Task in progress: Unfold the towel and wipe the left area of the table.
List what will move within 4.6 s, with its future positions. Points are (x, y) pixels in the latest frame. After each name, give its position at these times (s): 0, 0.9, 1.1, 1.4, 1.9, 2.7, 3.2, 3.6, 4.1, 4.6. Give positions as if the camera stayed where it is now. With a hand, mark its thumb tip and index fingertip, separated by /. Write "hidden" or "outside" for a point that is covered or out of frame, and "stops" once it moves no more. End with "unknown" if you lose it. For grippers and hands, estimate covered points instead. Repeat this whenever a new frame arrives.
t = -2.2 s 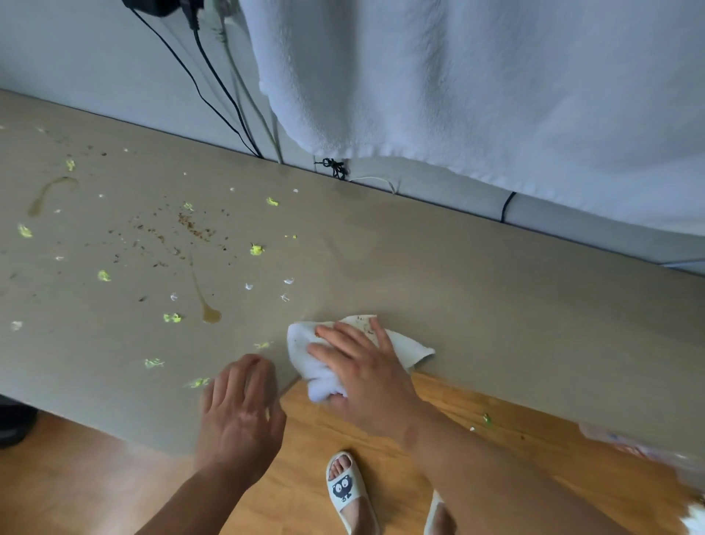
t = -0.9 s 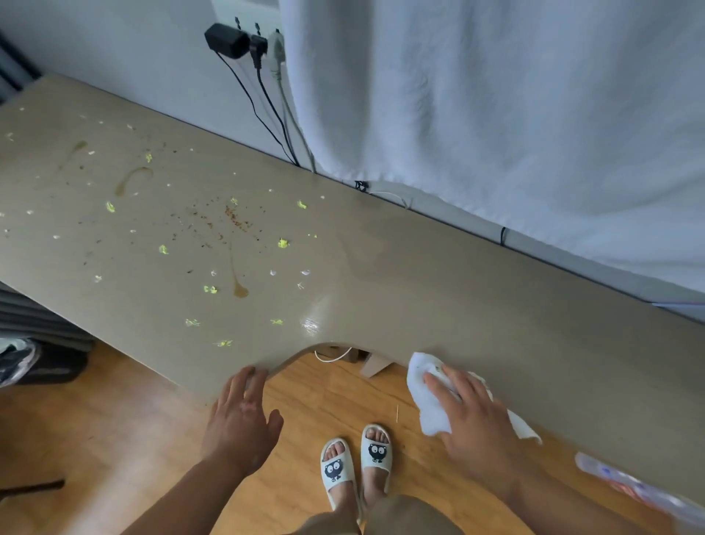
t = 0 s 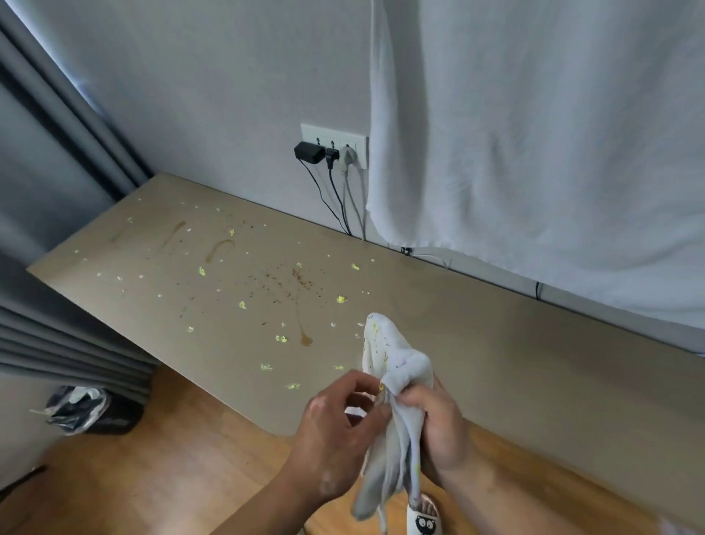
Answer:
white cleaning towel: (393, 403) (185, 396) (172, 392) (136, 388) (70, 328) outside (15, 238) (36, 245) (28, 232) outside
left hand: (388, 400)/(388, 397) (164, 386)/(186, 348) (139, 366)/(173, 335) (139, 365)/(144, 362) (27, 296)/(20, 306) outside outside outside/(28, 209) outside/(8, 212) outside
right hand: (389, 395)/(367, 368) (206, 392)/(202, 363) (237, 356)/(226, 344) (163, 331)/(158, 340) (87, 289)/(98, 270) (35, 247)/(59, 239) (64, 229)/(86, 231) (69, 239)/(107, 221) (73, 231)/(81, 234) outside/(17, 169)

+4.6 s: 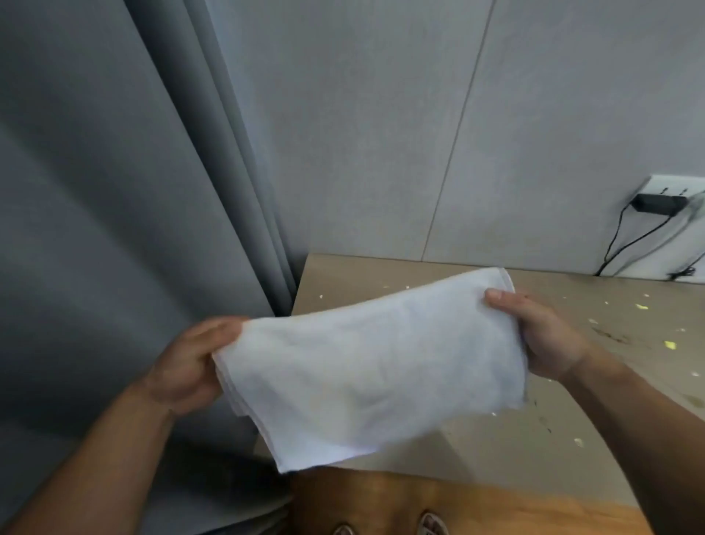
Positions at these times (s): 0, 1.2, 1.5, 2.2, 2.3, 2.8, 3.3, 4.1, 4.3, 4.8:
white cleaning towel: (374, 370) (336, 328) (340, 277) (345, 284) (344, 295) (341, 347) (332, 303) (341, 435) (400, 448) (487, 489)
left hand: (243, 323)/(286, 336) (317, 326)/(322, 318) (308, 287)/(304, 292) (334, 277)/(340, 262) (332, 287)/(337, 272) (325, 353)/(326, 329) (321, 301)/(318, 281) (332, 445)/(318, 414) (397, 459)/(378, 420) outside/(469, 461)
right hand: (475, 312)/(457, 311) (347, 313)/(348, 290) (352, 252)/(348, 231) (329, 288)/(331, 269) (327, 301)/(328, 279) (318, 358)/(317, 327) (313, 317)/(313, 288) (329, 470)/(317, 424) (393, 491)/(378, 435) (504, 527)/(472, 476)

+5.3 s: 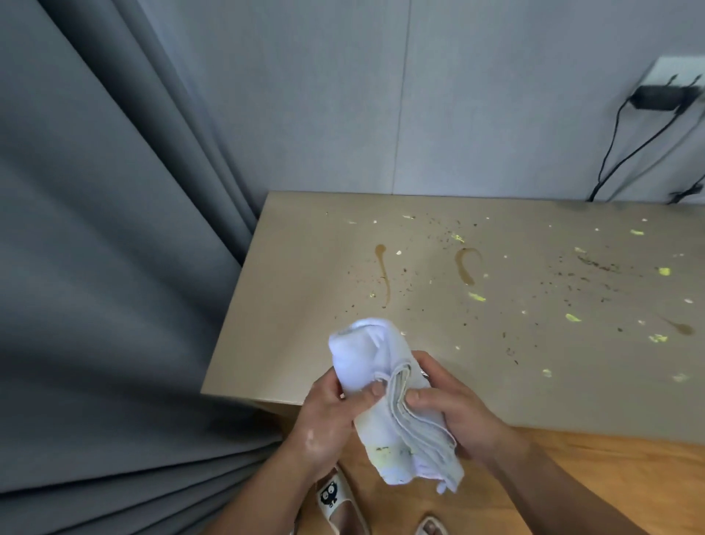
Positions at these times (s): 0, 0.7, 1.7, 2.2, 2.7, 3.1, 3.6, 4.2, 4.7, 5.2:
white cleaning towel: (391, 403) (373, 419) (317, 269) (321, 227) (402, 235) (376, 330) (402, 253) (372, 364) (468, 380) (420, 249)
left hand: (390, 387)/(383, 369) (337, 410)/(337, 386) (272, 269)/(270, 257) (285, 254)/(276, 240) (289, 251)/(286, 237) (301, 256)/(297, 239) (324, 274)/(315, 254) (322, 274)/(314, 255) (352, 272)/(339, 252) (368, 240)/(358, 223)
right hand: (402, 395)/(390, 367) (403, 388)/(392, 383) (279, 267)/(293, 237) (293, 221)/(305, 195) (365, 223)/(391, 201) (353, 359)/(341, 317) (379, 255)/(376, 231) (342, 386)/(338, 345) (432, 407)/(432, 358) (390, 244)/(393, 221)

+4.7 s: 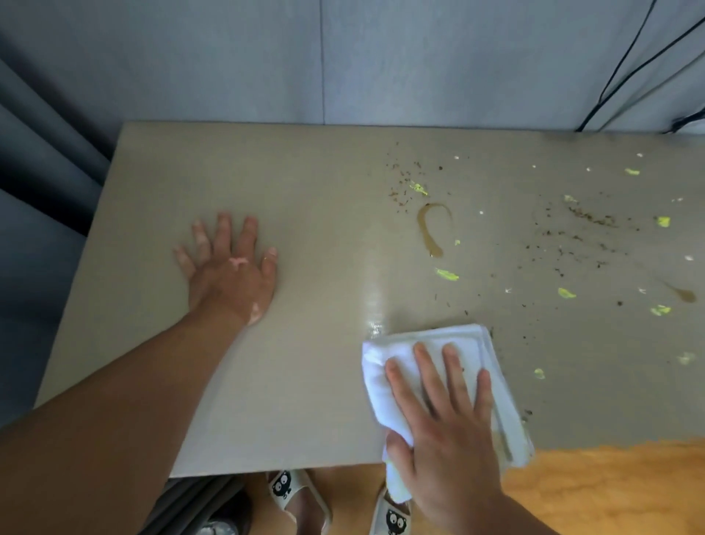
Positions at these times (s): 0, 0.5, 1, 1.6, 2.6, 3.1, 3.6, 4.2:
white cleaning towel: (441, 399) (367, 209) (391, 177) (467, 234) (445, 223) (395, 390) (624, 393) (486, 289)
left hand: (268, 250)/(247, 218) (289, 198)/(274, 171) (293, 198)/(274, 174) (295, 194)/(275, 168) (327, 247)/(311, 209) (318, 249)/(310, 216) (366, 259)/(352, 227) (397, 200)/(386, 172)
right hand: (394, 442)/(390, 369) (322, 203)/(326, 167) (352, 159)/(364, 127) (429, 215)/(440, 184) (409, 218)/(408, 183) (350, 431)/(346, 364) (580, 389)/(589, 348) (439, 287)/(445, 242)

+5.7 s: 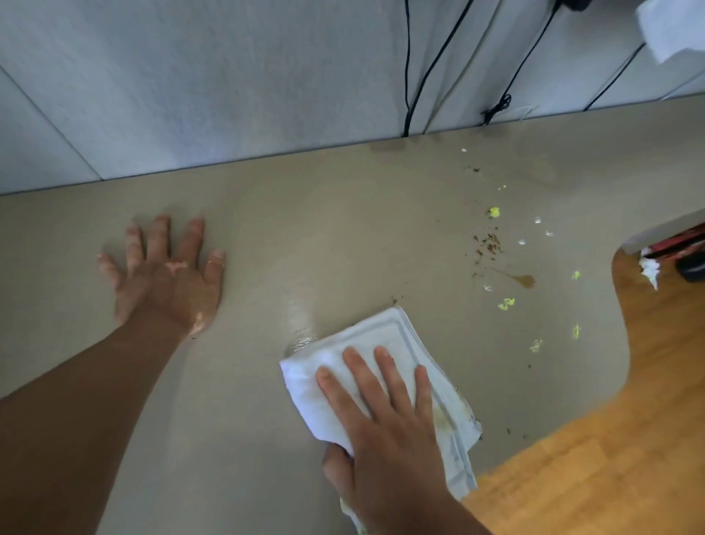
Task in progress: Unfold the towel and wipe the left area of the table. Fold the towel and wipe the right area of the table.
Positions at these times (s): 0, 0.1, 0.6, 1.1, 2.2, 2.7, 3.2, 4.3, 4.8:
white cleaning towel: (382, 403) (388, 398) (424, 251) (374, 381) (591, 478) outside outside outside outside
left hand: (214, 249)/(192, 218) (227, 263)/(204, 230) (255, 282)/(226, 245) (257, 281)/(233, 242) (539, 501)/(478, 442) outside outside unknown
right hand: (337, 459)/(320, 379) (346, 439)/(330, 363) (384, 239)/(393, 205) (318, 390)/(327, 331) (625, 517)/(574, 435) outside outside unknown

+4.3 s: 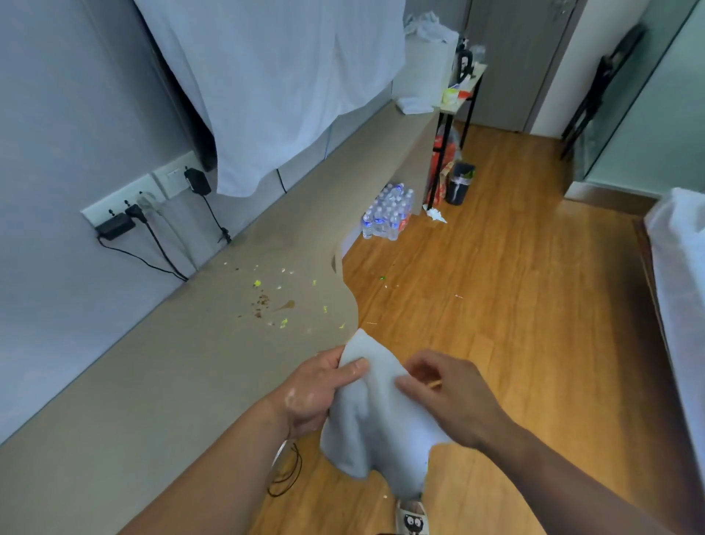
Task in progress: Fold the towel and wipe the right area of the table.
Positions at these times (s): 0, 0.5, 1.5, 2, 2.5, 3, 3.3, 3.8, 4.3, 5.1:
white cleaning towel: (378, 417) (394, 360) (249, 387) (234, 366) (207, 308) (224, 284) (257, 260) (235, 303) (274, 244) (261, 347)
left hand: (370, 360)/(379, 361) (361, 372)/(340, 313) (223, 409)/(215, 425) (161, 375)/(147, 372) (162, 339)/(147, 338) (166, 336)/(143, 338) (167, 336)/(143, 338) (166, 336)/(143, 337) (167, 335)/(142, 338) (179, 345)/(157, 343)
right hand: (395, 383)/(402, 378) (417, 342)/(414, 344) (243, 361)/(240, 327) (204, 399)/(209, 361) (182, 326)/(178, 300) (197, 293)/(202, 266) (230, 266)/(244, 241) (207, 317)/(216, 285) (245, 245)/(268, 226) (235, 370)/(241, 331)

